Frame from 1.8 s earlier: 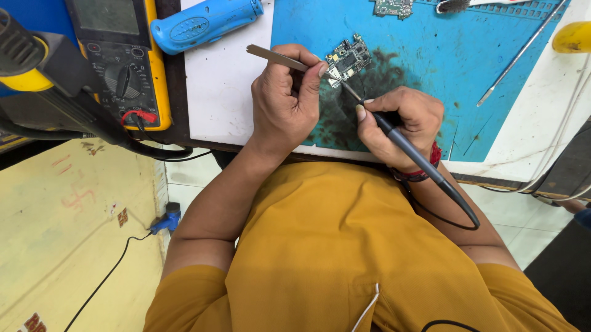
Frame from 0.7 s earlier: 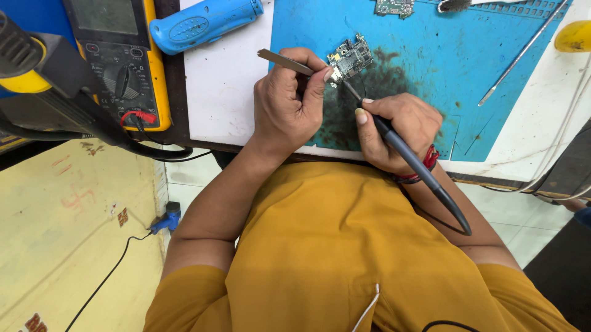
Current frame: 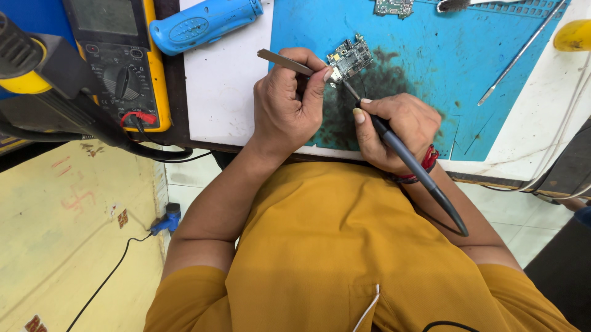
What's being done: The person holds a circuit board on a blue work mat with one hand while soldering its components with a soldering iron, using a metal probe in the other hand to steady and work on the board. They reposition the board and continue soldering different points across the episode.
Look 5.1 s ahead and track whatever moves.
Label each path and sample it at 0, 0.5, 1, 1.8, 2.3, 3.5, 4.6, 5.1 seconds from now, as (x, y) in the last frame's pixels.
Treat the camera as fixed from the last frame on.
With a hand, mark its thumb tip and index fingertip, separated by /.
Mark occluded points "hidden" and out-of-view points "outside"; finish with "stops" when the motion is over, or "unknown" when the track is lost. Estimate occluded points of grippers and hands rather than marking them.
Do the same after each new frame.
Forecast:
left hand: (328, 68)/(319, 67) (328, 68)/(319, 67) (328, 67)/(319, 66) (324, 59)/(313, 56) (323, 57)/(313, 55) (326, 61)/(315, 58) stops

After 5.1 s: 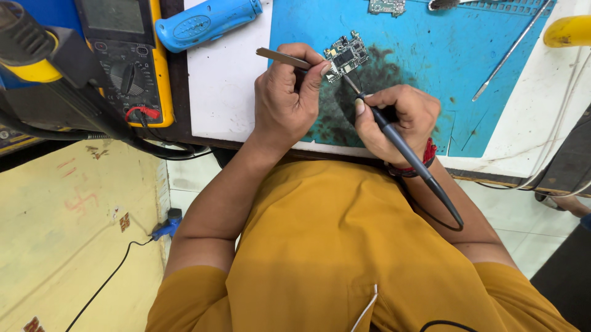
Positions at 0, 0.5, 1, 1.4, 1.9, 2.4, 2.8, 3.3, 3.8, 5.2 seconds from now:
grey soldering iron: (400, 143) (398, 142) (401, 139) (372, 108) (406, 130) (399, 143) stops
right hand: (362, 101)/(375, 102) (360, 102)/(374, 103) (365, 97)/(376, 96) (361, 85)/(361, 56) (369, 88)/(381, 81) (362, 103)/(371, 102) stops

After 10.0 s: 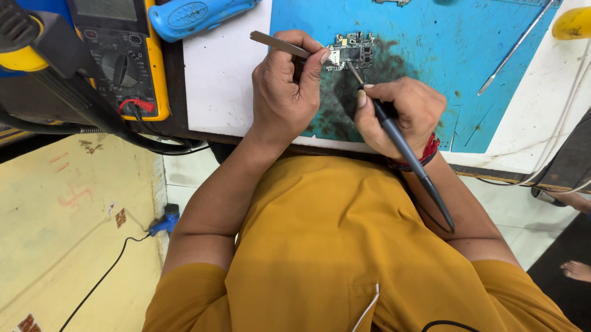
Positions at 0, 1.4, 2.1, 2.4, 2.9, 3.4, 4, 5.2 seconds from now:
grey soldering iron: (397, 137) (395, 138) (396, 138) (395, 141) (396, 140) (425, 112) (379, 100) (408, 128)
metal tweezers: (290, 48) (290, 48) (290, 48) (290, 49) (290, 48) (279, 38) (264, 28) (293, 57)
left hand: (325, 50)/(315, 50) (326, 50)/(316, 50) (326, 50)/(315, 48) (326, 52)/(315, 49) (326, 50)/(315, 48) (312, 40)/(303, 34) (294, 29)/(287, 18) (326, 53)/(322, 51)
right hand: (363, 95)/(373, 94) (360, 96)/(370, 95) (362, 96)/(372, 97) (362, 97)/(371, 98) (362, 97)/(371, 98) (395, 65)/(408, 64) (362, 71)/(360, 44) (364, 90)/(374, 86)

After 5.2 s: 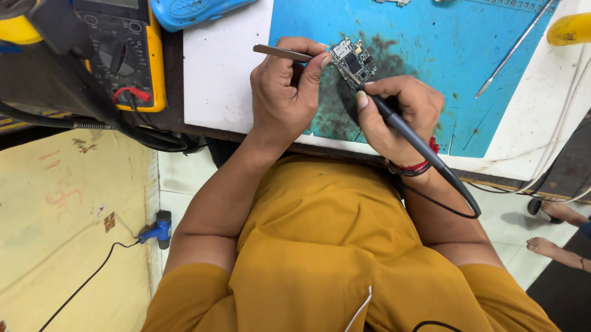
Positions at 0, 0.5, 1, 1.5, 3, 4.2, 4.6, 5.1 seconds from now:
grey soldering iron: (406, 131) (401, 122) (403, 139) (401, 139) (397, 110) (406, 147) (406, 147) (426, 140)
metal tweezers: (293, 55) (289, 55) (292, 56) (293, 56) (270, 84) (300, 63) stops
left hand: (326, 52)/(322, 51) (324, 52)/(317, 51) (326, 54)/(322, 52) (326, 54)/(322, 52) (302, 78)/(297, 64) (334, 64)/(329, 61) stops
right hand: (363, 92)/(373, 88) (368, 87)/(381, 78) (358, 94)/(367, 92) (358, 94)/(368, 93) (377, 78)/(395, 43) (368, 112)/(375, 109) (368, 114)/(375, 110) (380, 106)/(389, 106)

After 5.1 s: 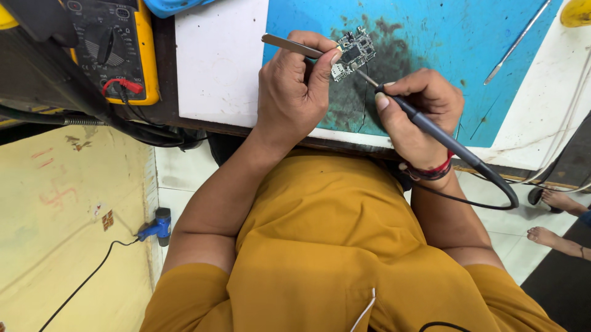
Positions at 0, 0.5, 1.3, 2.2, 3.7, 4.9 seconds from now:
right hand: (383, 95)/(393, 95) (376, 96)/(384, 97) (375, 98)/(384, 99) (376, 96)/(384, 97) (373, 98)/(382, 97) (381, 90)/(386, 82)

